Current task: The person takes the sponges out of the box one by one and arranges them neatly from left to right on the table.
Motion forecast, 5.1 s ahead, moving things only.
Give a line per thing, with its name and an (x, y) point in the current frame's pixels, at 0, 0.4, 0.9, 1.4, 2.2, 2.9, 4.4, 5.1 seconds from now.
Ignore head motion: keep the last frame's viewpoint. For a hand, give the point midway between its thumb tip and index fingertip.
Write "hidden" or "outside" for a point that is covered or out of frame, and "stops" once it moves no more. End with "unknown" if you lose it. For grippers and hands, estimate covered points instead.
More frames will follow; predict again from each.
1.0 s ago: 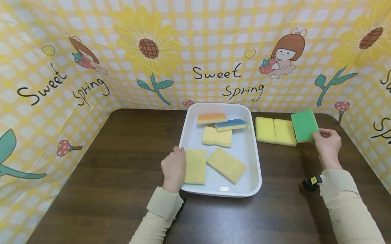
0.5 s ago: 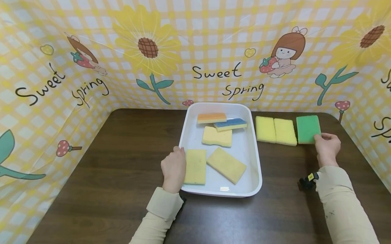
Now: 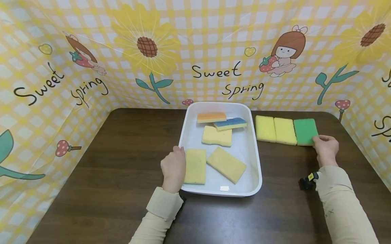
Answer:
right hand: (306, 137) (305, 138) (305, 138) (305, 138) (285, 119) (237, 142) (223, 160) (223, 162)

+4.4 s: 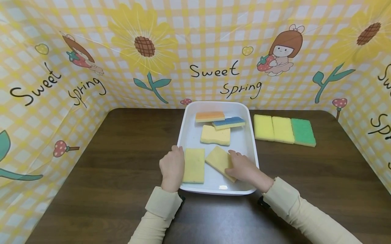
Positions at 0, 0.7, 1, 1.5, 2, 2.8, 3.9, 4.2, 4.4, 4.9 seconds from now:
pale yellow sponge: (222, 163) (221, 164) (221, 165) (223, 168) (226, 162) (258, 140) (269, 155) stops
right hand: (222, 159) (221, 161) (221, 161) (221, 160) (225, 155) (259, 138) (271, 153) (269, 155) stops

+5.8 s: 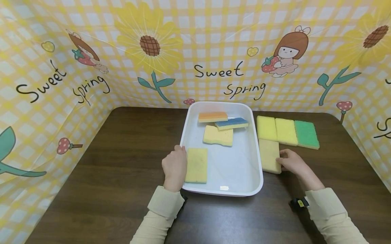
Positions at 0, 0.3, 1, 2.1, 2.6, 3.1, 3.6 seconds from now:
right hand: (271, 155) (271, 154) (267, 137) (224, 129) (205, 141) (202, 155) (200, 159)

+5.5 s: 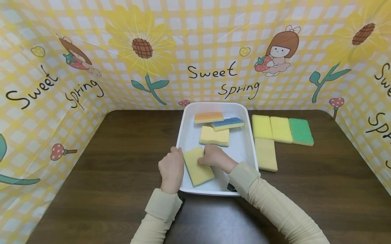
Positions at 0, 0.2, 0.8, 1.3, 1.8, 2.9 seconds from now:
yellow sponge with green underside: (199, 166) (199, 164) (200, 159) (204, 150) (214, 140) (259, 140)
right hand: (196, 159) (196, 157) (197, 151) (200, 142) (213, 132) (260, 132)

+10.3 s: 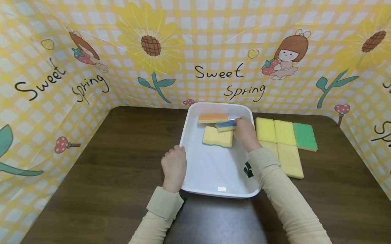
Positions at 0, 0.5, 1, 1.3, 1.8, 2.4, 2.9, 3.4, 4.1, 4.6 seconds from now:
blue and yellow sponge: (228, 125) (226, 126) (226, 126) (226, 126) (226, 125) (225, 124) (224, 120) (225, 117) (228, 114) (231, 112)
right hand: (230, 126) (227, 126) (226, 127) (226, 127) (226, 127) (224, 128) (223, 122) (225, 119) (226, 116) (228, 115)

